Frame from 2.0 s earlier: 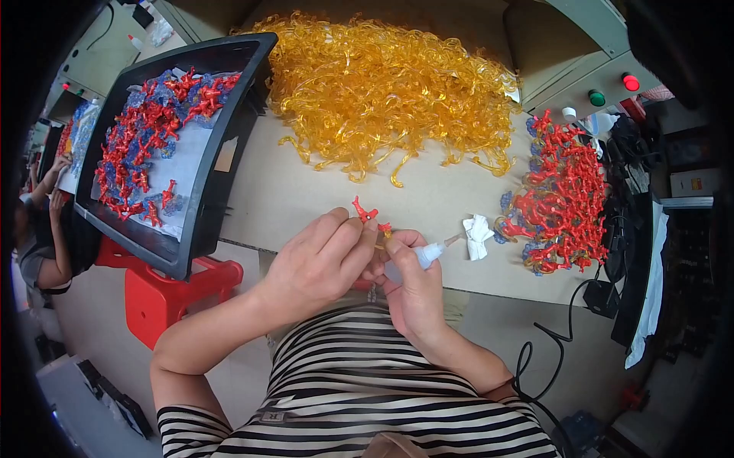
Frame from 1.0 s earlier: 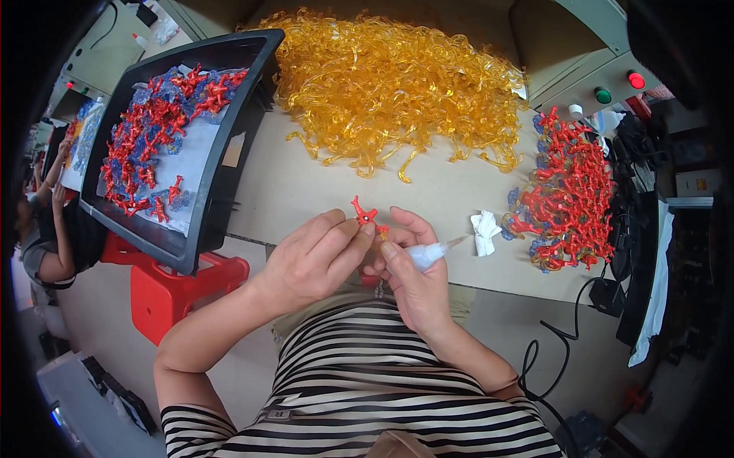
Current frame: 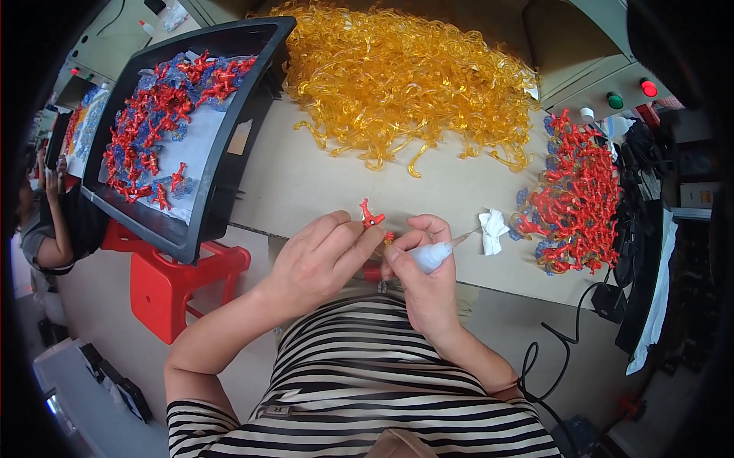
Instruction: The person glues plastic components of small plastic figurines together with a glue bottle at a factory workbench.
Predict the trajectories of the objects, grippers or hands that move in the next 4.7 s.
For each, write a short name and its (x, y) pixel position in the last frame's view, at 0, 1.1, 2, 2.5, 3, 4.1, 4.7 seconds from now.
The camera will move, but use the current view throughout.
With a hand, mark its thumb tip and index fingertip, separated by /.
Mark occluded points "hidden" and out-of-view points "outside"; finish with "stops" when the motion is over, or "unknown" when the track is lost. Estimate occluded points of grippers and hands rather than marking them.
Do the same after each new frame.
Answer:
small glue bottle with needle tip: (432, 255) (432, 252) (424, 271) (424, 255) (435, 247) (434, 256) (432, 259)
left hand: (354, 256)/(380, 230) (361, 265)/(383, 234) (352, 268)/(371, 243) (356, 262)/(372, 234) (364, 259)/(376, 209) (373, 242)/(373, 212) (375, 243)/(374, 216)
right hand: (392, 252)/(411, 223) (396, 250)/(407, 226) (381, 275)/(385, 252) (387, 255)/(393, 234) (397, 247)/(400, 231) (401, 242)/(411, 232) (404, 242)/(413, 233)

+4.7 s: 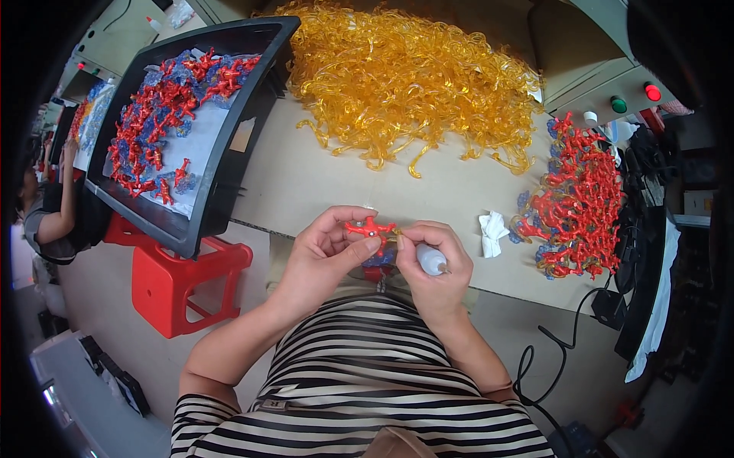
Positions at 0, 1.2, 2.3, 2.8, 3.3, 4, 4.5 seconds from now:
small glue bottle with needle tip: (431, 260) (433, 245) (432, 245) (432, 244) (432, 244) (445, 233) (447, 242)
right hand: (404, 242)/(412, 233) (399, 245)/(395, 231) (399, 244)/(396, 232) unknown

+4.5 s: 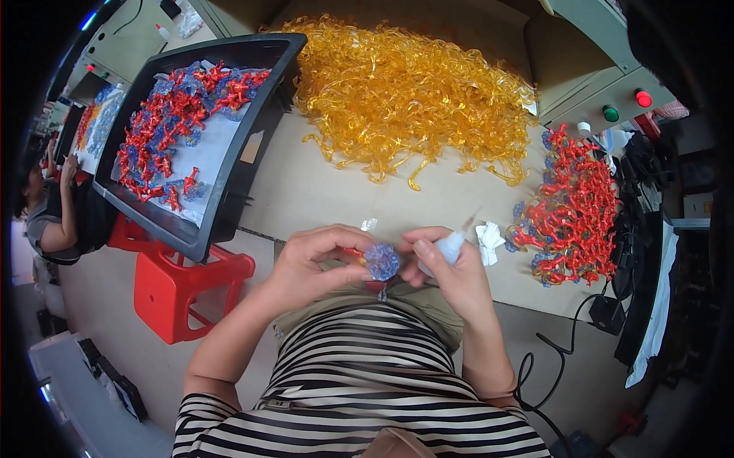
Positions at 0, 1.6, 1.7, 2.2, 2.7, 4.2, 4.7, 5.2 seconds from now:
small glue bottle with needle tip: (445, 251) (454, 273) (454, 272) (451, 271) (450, 271) (443, 261) (473, 282) (452, 294)
red figurine with blue base and yellow ribbon: (377, 260) (377, 251) (376, 251) (377, 252) (376, 251) (393, 266) (382, 213) (518, 213)
left hand: (369, 279)/(376, 254) (378, 266)/(378, 245) (378, 266)/(378, 245) (379, 265)/(379, 245) (380, 266)/(379, 246) (380, 265)/(384, 258) (364, 220)/(365, 189) (509, 221)/(519, 202)
right hand: (421, 244)/(409, 239) (428, 288)/(457, 256) (429, 286)/(456, 257) (427, 286)/(454, 256) (426, 286)/(453, 257) (408, 267)/(409, 262) (459, 268)/(476, 249) (443, 281)/(448, 262)

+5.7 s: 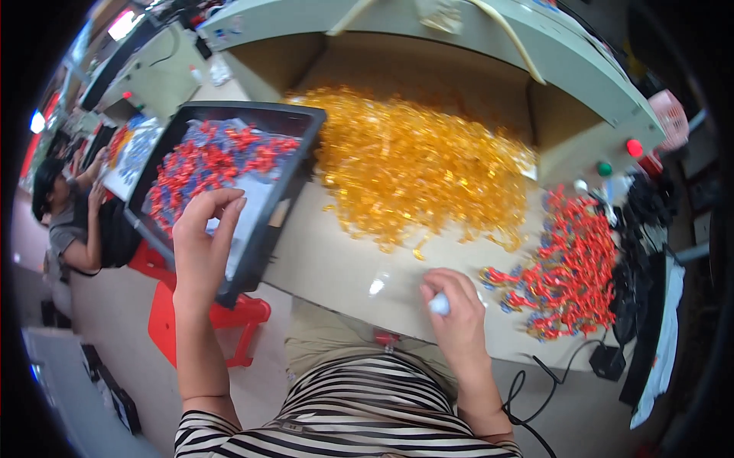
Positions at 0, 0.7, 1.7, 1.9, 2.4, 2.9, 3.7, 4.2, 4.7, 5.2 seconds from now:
small glue bottle with needle tip: (439, 305) (474, 300) (458, 321) (447, 323) (435, 329) (451, 332) (447, 342) (453, 335) (461, 332) (463, 325)
red figurine with blue base: (231, 231) (233, 228) (366, 314) (384, 324) (383, 327) (388, 310) (402, 310) (410, 310) (417, 306) (416, 296)
translucent yellow plastic ribbon piece: (419, 247) (445, 269) (433, 309) (424, 309) (423, 304) (407, 311) (398, 314) (399, 318) (405, 312) (400, 305)
left hand: (239, 207)/(237, 196) (225, 248)/(238, 227) (352, 304)/(374, 280) (370, 314)/(393, 293) (382, 336)/(391, 302) (385, 333)/(397, 318) (393, 335)/(403, 319) (398, 333)/(411, 318) (407, 329)/(415, 310) (407, 321)/(418, 306)
right hand: (429, 297)/(436, 285) (460, 296)/(463, 276) (434, 328)/(432, 312) (422, 326)/(419, 314) (424, 326)/(417, 316) (421, 328)/(425, 315) (419, 332)/(421, 319) (424, 329)/(426, 318) (429, 326)/(433, 315) (431, 317)/(434, 307)

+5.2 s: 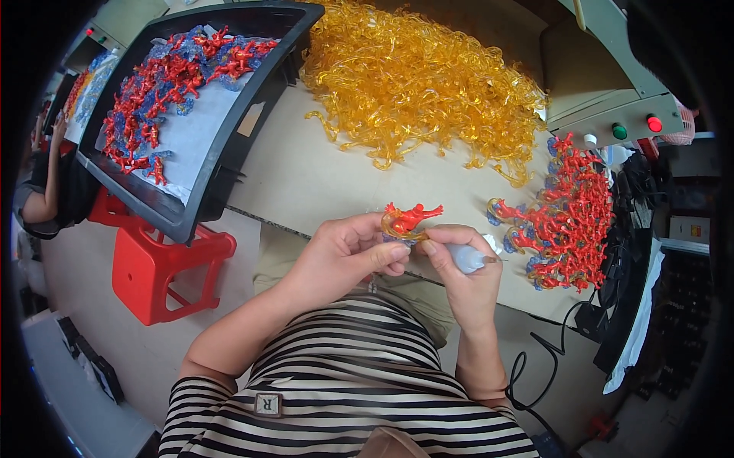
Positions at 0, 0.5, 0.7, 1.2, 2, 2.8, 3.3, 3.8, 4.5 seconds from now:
small glue bottle with needle tip: (467, 259) (458, 262) (456, 264) (464, 254) (456, 262) (449, 259) (449, 259) (437, 271) (436, 271)
red figurine with blue base: (408, 222) (404, 218) (406, 217) (396, 216) (388, 217) (389, 217) (396, 222) (400, 228) (399, 231)
translucent yellow plastic ribbon piece: (396, 230) (389, 228) (388, 228) (375, 225) (369, 225) (369, 225) (378, 232) (379, 235) (378, 238)
left hand: (403, 251)/(414, 234) (399, 248)/(411, 232) (400, 245)/(413, 231) (391, 238)/(403, 235) (385, 237)/(397, 237) (386, 238)/(397, 239) (388, 249)/(402, 248) (391, 253)/(404, 256) (391, 261)/(404, 237)
right hand: (429, 248)/(432, 236) (425, 246)/(430, 232) (426, 247)/(430, 233) (440, 258)/(457, 231) (426, 276)/(462, 247) (420, 272)/(456, 245) (418, 251)/(425, 239) (408, 252)/(415, 242) (409, 253)/(416, 244)

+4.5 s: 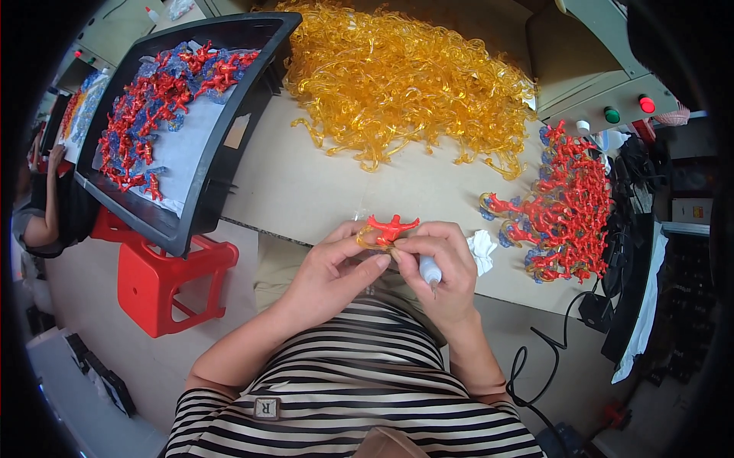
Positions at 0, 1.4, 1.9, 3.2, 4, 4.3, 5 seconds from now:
small glue bottle with needle tip: (429, 270) (435, 271) (430, 275) (431, 258) (447, 257) (427, 256) (449, 257)
red figurine with blue base: (390, 232) (397, 241) (388, 236) (380, 218) (382, 225) (385, 235) (378, 226)
translucent yellow plastic ribbon piece: (369, 240) (376, 247) (378, 243) (361, 222) (370, 235) stops
left hand: (384, 262)/(395, 238) (386, 263)/(400, 235) (380, 259)/(391, 226) (368, 234)/(384, 220) (362, 249)/(379, 214) (370, 256)/(386, 217) (351, 252)/(379, 213)
right hand: (401, 254)/(407, 244) (401, 265)/(428, 244) (402, 257)/(408, 239) (396, 251)/(398, 245) (410, 251)/(419, 222) (398, 249)/(401, 215) (420, 255)/(437, 230)

